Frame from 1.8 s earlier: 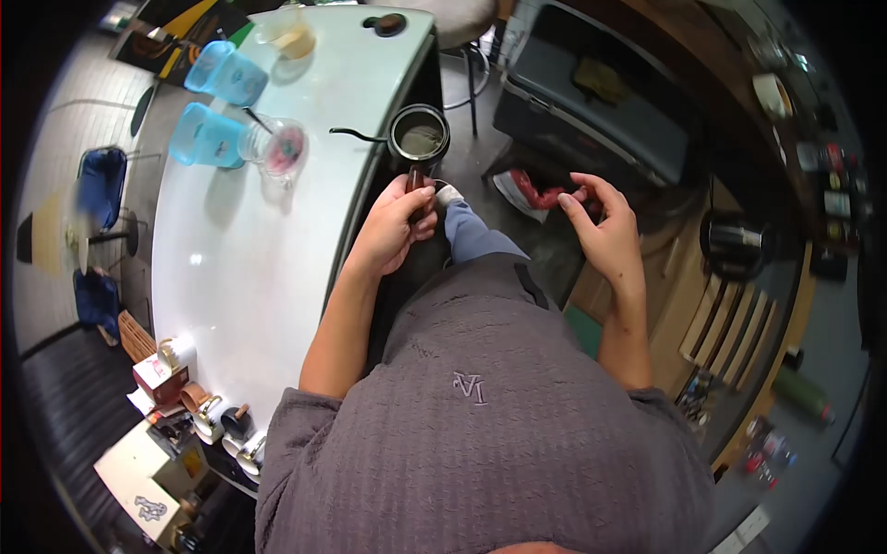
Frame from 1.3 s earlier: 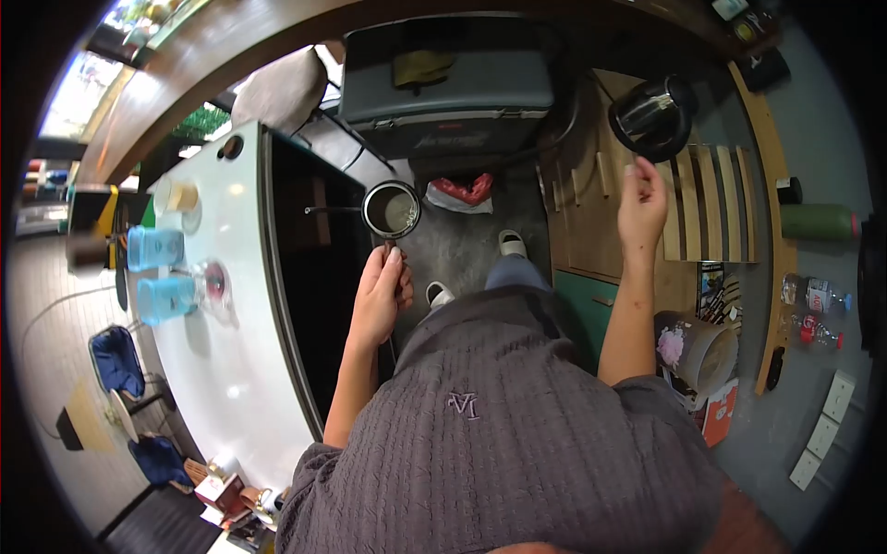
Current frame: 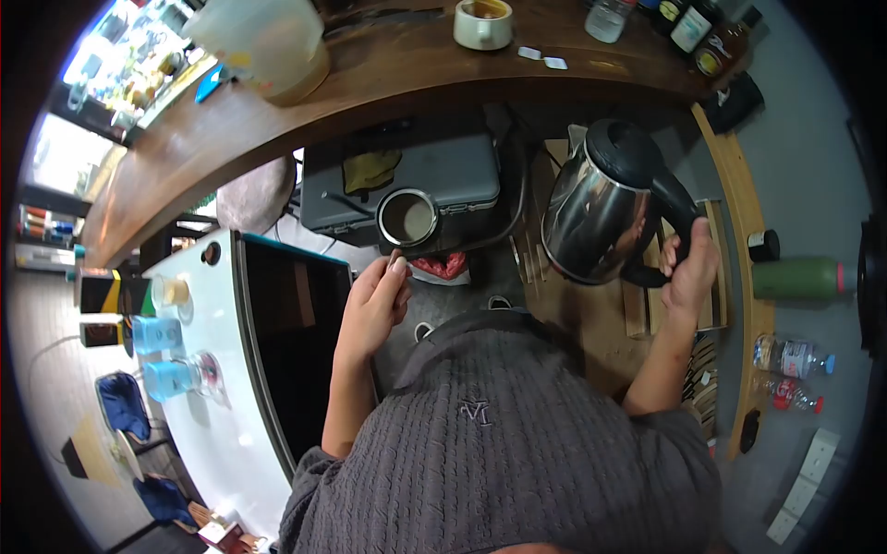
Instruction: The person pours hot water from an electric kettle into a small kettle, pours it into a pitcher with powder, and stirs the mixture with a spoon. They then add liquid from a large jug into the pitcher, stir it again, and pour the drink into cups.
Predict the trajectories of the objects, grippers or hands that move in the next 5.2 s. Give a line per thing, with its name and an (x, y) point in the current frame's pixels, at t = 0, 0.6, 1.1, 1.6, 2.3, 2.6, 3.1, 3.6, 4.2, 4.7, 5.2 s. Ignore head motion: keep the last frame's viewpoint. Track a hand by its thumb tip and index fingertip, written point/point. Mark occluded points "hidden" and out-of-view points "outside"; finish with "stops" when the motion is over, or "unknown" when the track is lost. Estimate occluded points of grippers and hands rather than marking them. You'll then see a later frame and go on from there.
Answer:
small black gooseneck kettle: (409, 220) (375, 239) (384, 247) (393, 252) (404, 249) (405, 247) (405, 246) (401, 244) (394, 240) (398, 239) (402, 240)
steel and black electric kettle: (606, 205) (459, 250) (438, 258) (455, 258) (470, 254) (469, 255) (473, 253) (471, 250) (463, 246) (469, 241) (474, 240)
left hand: (398, 261)/(408, 278) (366, 278)/(374, 294) (378, 290)/(380, 308) (388, 294)/(389, 310) (399, 292)/(398, 311) (400, 291)/(398, 312) (400, 288)/(403, 306) stops
right hand: (701, 218)/(677, 230) (598, 180)/(579, 210) (541, 152)/(568, 212) (554, 140)/(569, 207) (577, 145)/(584, 209) (581, 145)/(587, 213) (580, 140)/(584, 207) (567, 139)/(581, 202) (554, 135)/(567, 196) (559, 132)/(569, 190) (566, 130)/(575, 190)

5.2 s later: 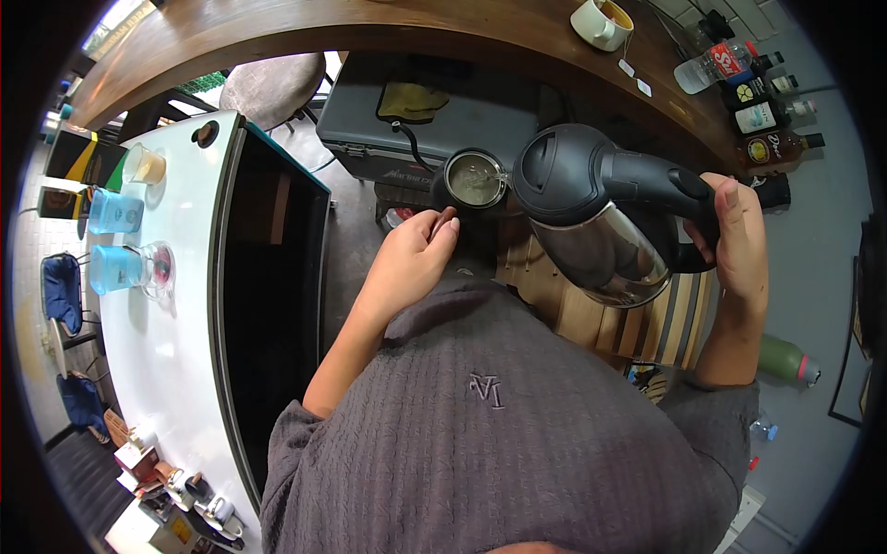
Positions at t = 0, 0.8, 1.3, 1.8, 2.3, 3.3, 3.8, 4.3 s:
steel and black electric kettle: (592, 213) (601, 213) (598, 210) (597, 211) (604, 215) (615, 209) stops

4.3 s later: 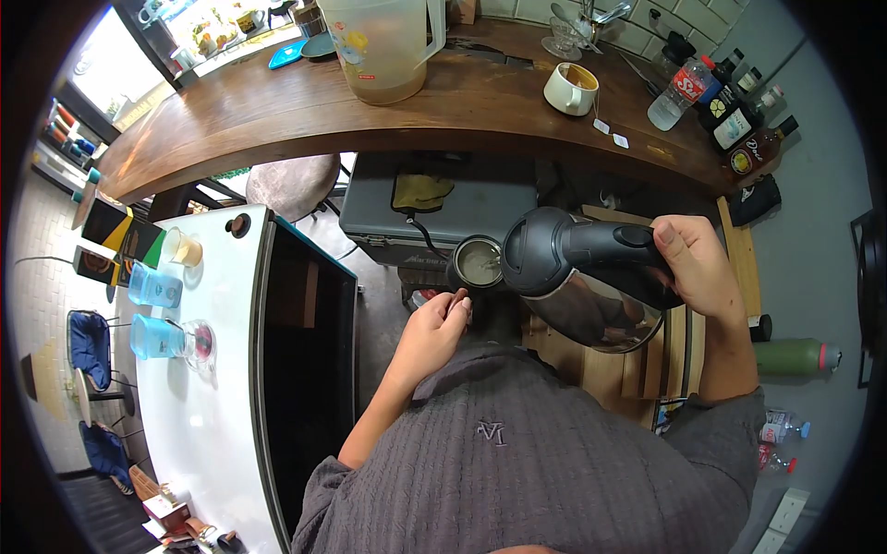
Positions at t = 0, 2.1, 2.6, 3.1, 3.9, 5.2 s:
small black gooseneck kettle: (478, 265) (488, 270) (496, 271) (499, 274) (495, 284) (470, 275)
steel and black electric kettle: (582, 278) (592, 286) (600, 289) (603, 296) (599, 313) (578, 297)
left hand: (465, 301)/(462, 322) (475, 306)/(465, 325) (481, 307)/(472, 327) (486, 309)/(477, 331) (481, 320)/(473, 339) (456, 313)/(457, 331)
right hand: (657, 221)/(649, 266) (666, 231)/(657, 274) (674, 236)/(665, 281) (681, 245)/(672, 289) (676, 263)/(664, 303) (649, 239)/(638, 276)

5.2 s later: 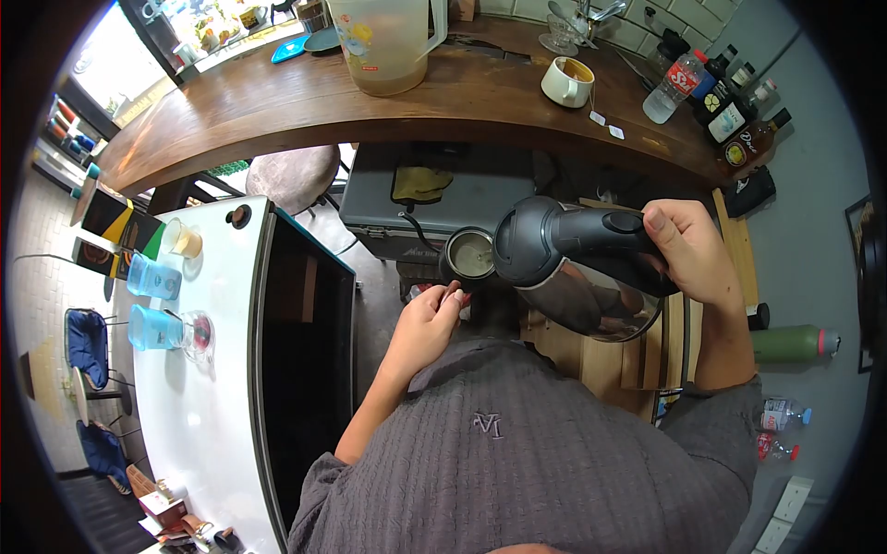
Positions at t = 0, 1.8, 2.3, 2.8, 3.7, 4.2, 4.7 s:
small black gooseneck kettle: (470, 256) (489, 264) (490, 263) (488, 260) (483, 256) (491, 246) (523, 236)
steel and black electric kettle: (578, 267) (591, 279) hidden hidden (581, 271) (577, 271) (633, 253)
left hand: (456, 293)/(457, 313) (475, 301)/(470, 322) (475, 300)/(469, 322) (473, 299)/(468, 319) (470, 292)/(463, 313) (476, 281)/(475, 301) (508, 267)/(508, 283)
right hand: (644, 207)/(635, 248) (669, 223)/(655, 268) unknown

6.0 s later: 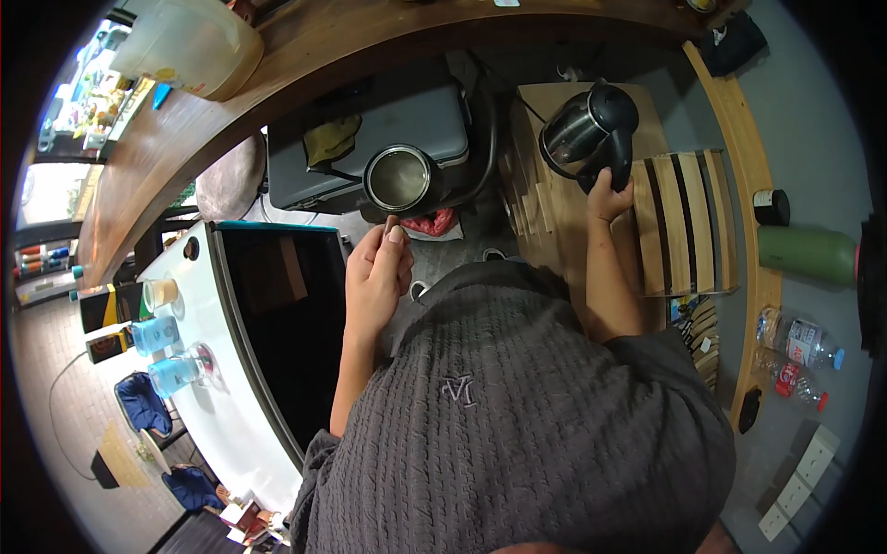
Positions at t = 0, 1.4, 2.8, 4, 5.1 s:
small black gooseneck kettle: (399, 181) (197, 331) (172, 297) (170, 307) (175, 306)
steel and black electric kettle: (588, 132) (238, 290) hidden hidden hidden
black kettle lid with wooden knob: hidden (152, 295) (151, 264) (156, 312) (171, 300)
left hand: (393, 229)/(404, 245) (215, 352)/(227, 354) (186, 308)/(193, 309) (182, 390)/(188, 385) (198, 382)/(205, 382)
right hand: (606, 169)/(612, 166) (279, 241)/(281, 237) (181, 247)/(175, 239) (171, 299)/(162, 302) (183, 317)/(194, 322)

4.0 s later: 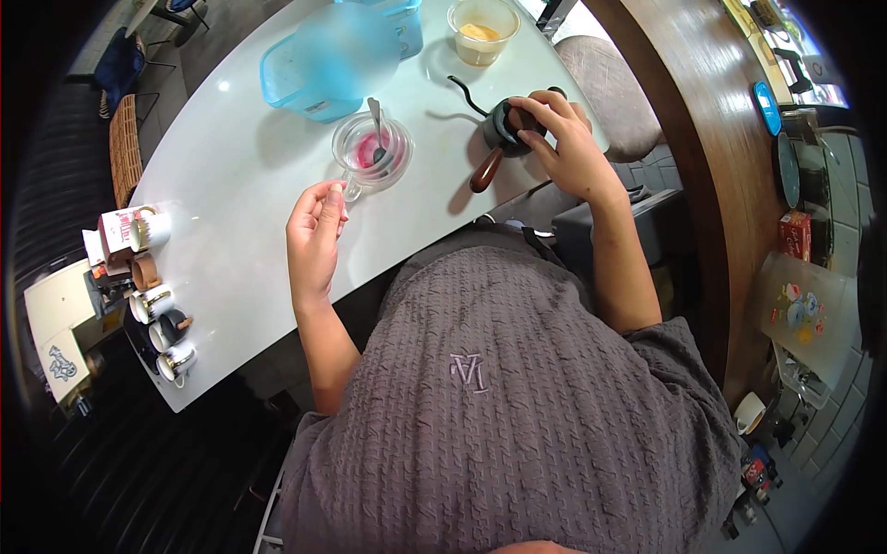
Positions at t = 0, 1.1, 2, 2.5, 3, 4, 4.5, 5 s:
small black gooseneck kettle: (511, 127) (505, 127) (526, 94) (490, 80) hidden hidden (474, 77) (477, 80)
black kettle lid with wooden knob: (521, 119) (519, 121) (543, 84) (502, 71) hidden hidden (485, 68) (488, 70)
clear glass pitcher with pink powder and spoon: (371, 150) (373, 148) (390, 151) (395, 152) (383, 146) (374, 163) (378, 162) (386, 158)
left hand: (337, 191)/(346, 187) (350, 186)/(354, 197) (361, 185)/(367, 197) (371, 186)/(377, 200) (364, 186)/(373, 199) (355, 197)/(361, 206) (358, 198)/(365, 205) (366, 196)/(374, 200)
right hand: (530, 135)/(517, 104) (491, 157)/(473, 165) (555, 133)/(543, 155) (526, 119)/(520, 142) unknown

